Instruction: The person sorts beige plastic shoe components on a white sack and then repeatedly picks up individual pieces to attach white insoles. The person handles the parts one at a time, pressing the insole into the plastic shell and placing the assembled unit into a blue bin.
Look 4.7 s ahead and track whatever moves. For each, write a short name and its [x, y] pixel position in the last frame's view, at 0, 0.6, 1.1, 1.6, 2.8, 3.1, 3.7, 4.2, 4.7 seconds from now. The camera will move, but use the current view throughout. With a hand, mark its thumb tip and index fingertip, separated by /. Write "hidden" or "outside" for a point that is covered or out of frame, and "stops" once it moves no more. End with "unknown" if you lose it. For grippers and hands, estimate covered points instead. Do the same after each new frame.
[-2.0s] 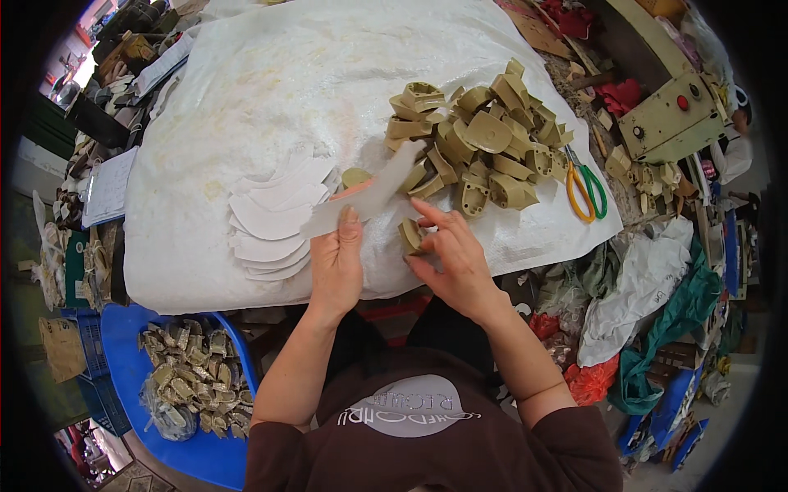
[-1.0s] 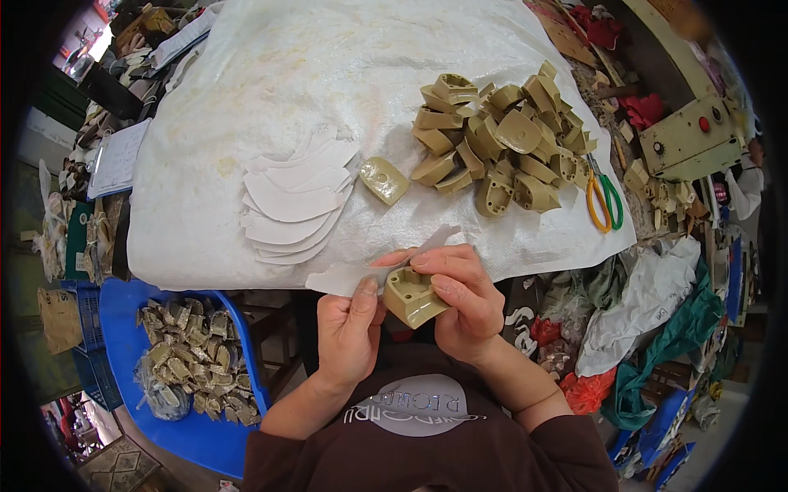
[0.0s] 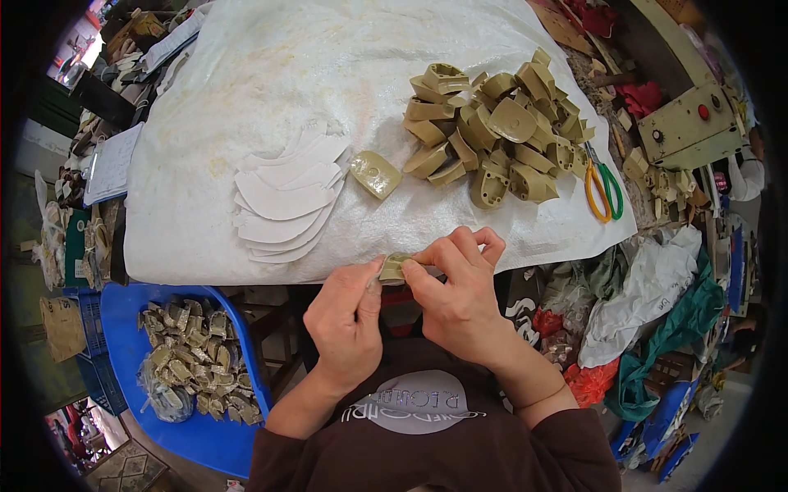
beige plastic shoe heel: [394, 268] [412, 288] [356, 265] [404, 292] [404, 287] [408, 288] [401, 290] [421, 285] [424, 285]
curved white covering strip: [376, 280] [383, 274] [389, 267] [424, 274] [415, 308] [417, 309] [409, 289] [427, 281] [462, 268]
left hand: [373, 280]/[376, 259] [405, 282]/[388, 281] [357, 288]/[356, 288] [392, 311]/[393, 314] [397, 285]/[387, 277] [405, 287]/[393, 283] [379, 289]/[374, 282] [420, 292]/[407, 293] [415, 303]/[389, 291]
right hand: [420, 291]/[404, 273] [412, 303]/[399, 282] [397, 306]/[402, 276] [450, 274]/[419, 271] [418, 280]/[411, 260] [411, 282]/[417, 270] [420, 301]/[425, 262] [453, 272]/[446, 279] [524, 231]/[506, 243]

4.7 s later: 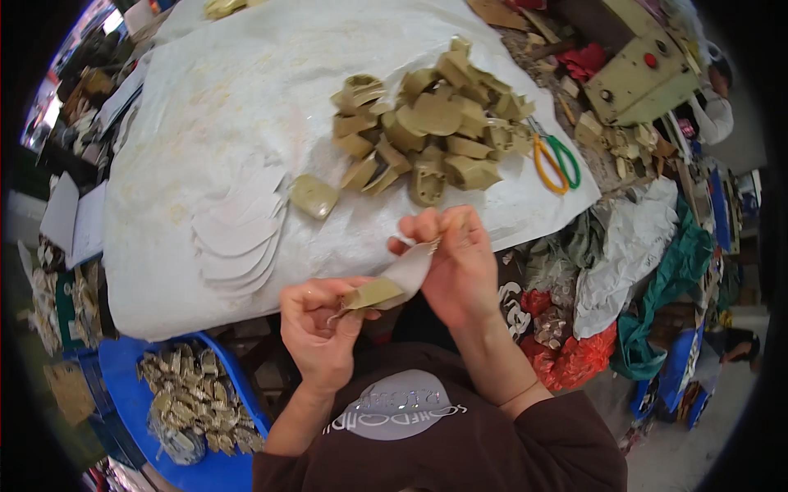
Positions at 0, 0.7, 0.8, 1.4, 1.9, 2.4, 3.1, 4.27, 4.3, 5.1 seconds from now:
beige plastic shoe heel: [373, 294] [333, 337] [319, 339] [358, 225] [363, 223] [363, 223] [373, 225] [346, 297] [345, 296] [339, 280]
curved white covering strip: [405, 272] [407, 324] [399, 335] hidden hidden hidden hidden hidden hidden hidden
curved white covering strip: [234, 237] [234, 237] [234, 237] [234, 237] [234, 237] [234, 234] [296, 269] [307, 285] [307, 285] [325, 293]
left hand: [368, 313]/[342, 305] [337, 326]/[321, 315] [281, 335]/[266, 313] [354, 244]/[366, 219] [314, 285]/[319, 264] [256, 280]/[253, 269] [266, 273]/[287, 247] [307, 299]/[332, 266] [308, 298]/[332, 266] [321, 291]/[325, 272]
right hand: [460, 224]/[446, 239] [461, 281]/[451, 292] [452, 306]/[448, 310] [544, 291]/[548, 280] [415, 247]/[411, 230] [265, 231]/[259, 227] [364, 254]/[358, 225] [363, 288]/[356, 280] [362, 287]/[355, 280] [375, 293]/[351, 280]

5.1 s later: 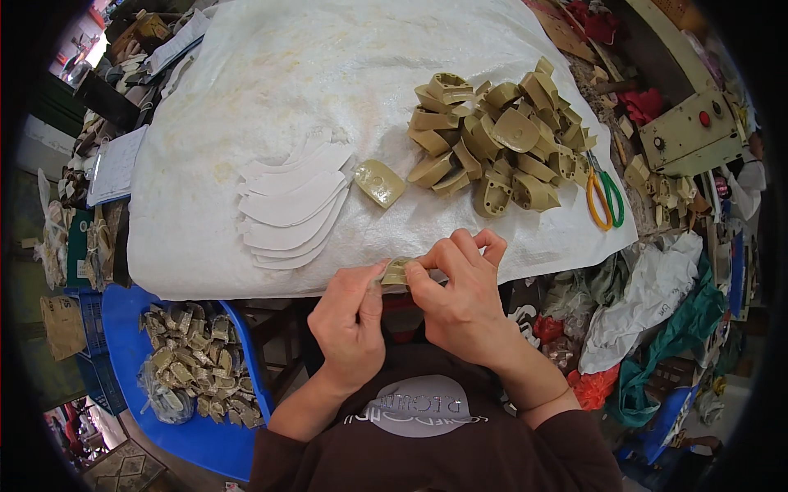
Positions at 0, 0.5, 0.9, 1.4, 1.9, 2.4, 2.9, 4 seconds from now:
beige plastic shoe heel: [396, 273] [416, 286] [401, 299] [402, 305] [409, 290] [422, 307] [409, 291] [410, 304]
curved white covering strip: [378, 283] [394, 279] [408, 276] [427, 271] [425, 285] [433, 324] [419, 281] [394, 330]
left hand: [372, 280]/[379, 262] [402, 284]/[393, 278] [402, 294]/[394, 294] [402, 315]/[393, 318] [408, 307]/[406, 315] [415, 315]/[406, 324] [410, 298]/[396, 288] [399, 300]/[405, 249]
right hand: [424, 291]/[406, 275] [421, 300]/[410, 281] [417, 302]/[407, 285] [450, 268]/[427, 261] [441, 285]/[413, 279] [420, 310]/[408, 276] [414, 293]/[421, 278] [408, 336]/[413, 264]

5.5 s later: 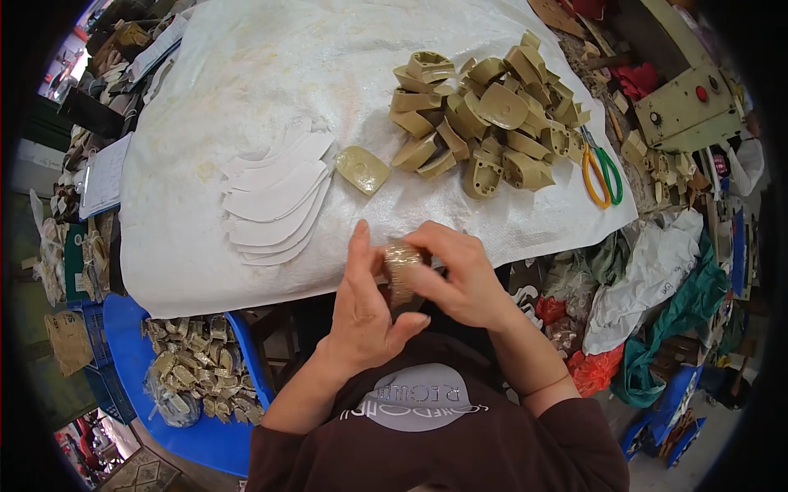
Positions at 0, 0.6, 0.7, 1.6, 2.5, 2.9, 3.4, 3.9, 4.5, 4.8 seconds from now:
beige plastic shoe heel: [403, 273] [405, 285] [409, 283] [308, 279] hidden hidden hidden hidden hidden hidden
beige plastic shoe heel: [362, 170] [362, 170] [362, 170] [362, 170] [362, 170] [362, 170] [370, 186] [440, 203] [401, 282] [401, 280]
curved white covering strip: [400, 261] [409, 300] [418, 260] [316, 270] hidden hidden hidden hidden hidden hidden
curved white covering strip: [276, 203] [276, 203] [276, 203] [276, 203] [280, 173] [317, 243] [294, 240] [327, 245] [347, 258] [353, 265]
left hand: [420, 299]/[376, 226] [401, 299]/[397, 254] [408, 297]/[394, 257] [322, 289]/[283, 268] [313, 250]/[305, 215] [328, 255]/[326, 215] [261, 252]/[284, 214] [306, 254]/[327, 221] [347, 274]/[374, 238] [356, 279]/[380, 241]
right hand: [396, 283]/[395, 242] [413, 253]/[410, 255] [424, 246]/[407, 251] [359, 264]/[341, 228] [322, 150]/[321, 150] [380, 218]/[373, 211] [382, 203]/[392, 183] [455, 223]/[430, 195] [407, 278]/[408, 267] [411, 273]/[407, 266]

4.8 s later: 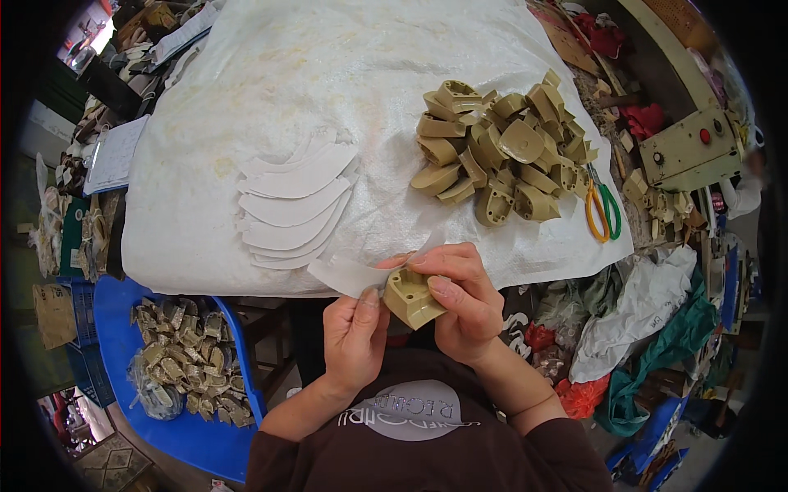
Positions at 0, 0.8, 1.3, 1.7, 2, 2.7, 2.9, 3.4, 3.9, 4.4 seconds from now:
beige plastic shoe heel: [414, 296] [396, 279] [420, 289] [405, 306] [363, 285] [408, 295] [403, 293] [414, 306] [410, 294] [415, 293]
curved white covering strip: [369, 278] [375, 287] [385, 291] [393, 294] [400, 297] [426, 290] [420, 293] [427, 305] [421, 317] [415, 273]
left hand: [368, 292]/[392, 258] [369, 290]/[376, 271] [403, 295]/[395, 282] [405, 302]/[400, 301] [367, 302]/[361, 308] [403, 312]/[402, 313] [397, 304]/[391, 305] [405, 313]/[398, 307] [411, 298]/[398, 292] [413, 318]/[402, 305]
right hand: [421, 290]/[423, 283] [416, 296]/[405, 279] [412, 308]/[411, 283] [412, 312]/[403, 294] [417, 304]/[412, 283] [440, 300]/[408, 282] [442, 296]/[411, 270] [416, 294]/[400, 270] [414, 298]/[419, 283] [428, 305]/[418, 252]

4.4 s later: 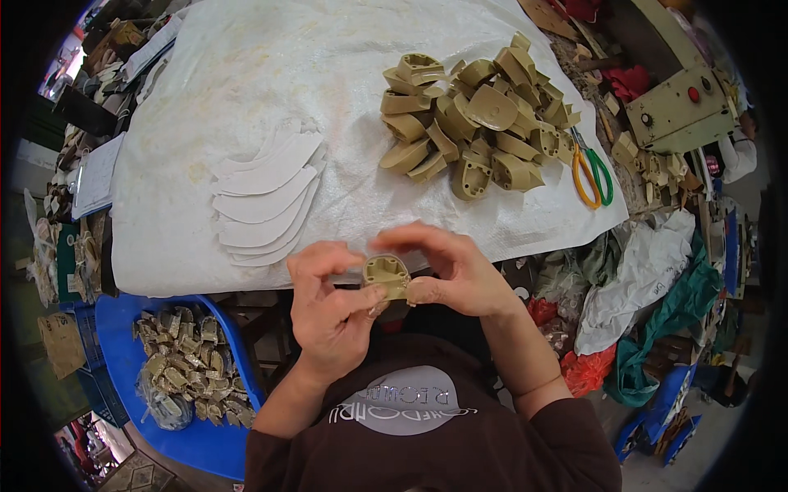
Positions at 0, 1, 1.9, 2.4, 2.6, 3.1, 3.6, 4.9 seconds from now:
beige plastic shoe heel: [387, 277] [390, 313] [395, 271] [390, 286] [400, 286] [395, 273] [316, 272] hidden
curved white covering strip: [385, 256] [401, 326] [392, 259] [393, 302] [411, 263] [403, 248] [326, 263] hidden
curved white covering strip: [264, 205] [264, 205] [264, 205] [264, 205] [264, 205] [264, 205] [264, 205] [317, 207]
left hand: [391, 303]/[378, 291] [360, 302]/[363, 233] [420, 316]/[361, 231] [384, 303]/[384, 256] [399, 299]/[385, 259] [406, 280]/[379, 259] [326, 286]/[291, 264] [311, 238]/[293, 197]
right hand: [405, 288]/[391, 234] [377, 290]/[364, 285] [389, 283]/[391, 248] [404, 260]/[398, 265] [412, 249]/[397, 252] [419, 245]/[388, 237] [363, 261]/[349, 223] [372, 220]/[369, 211]

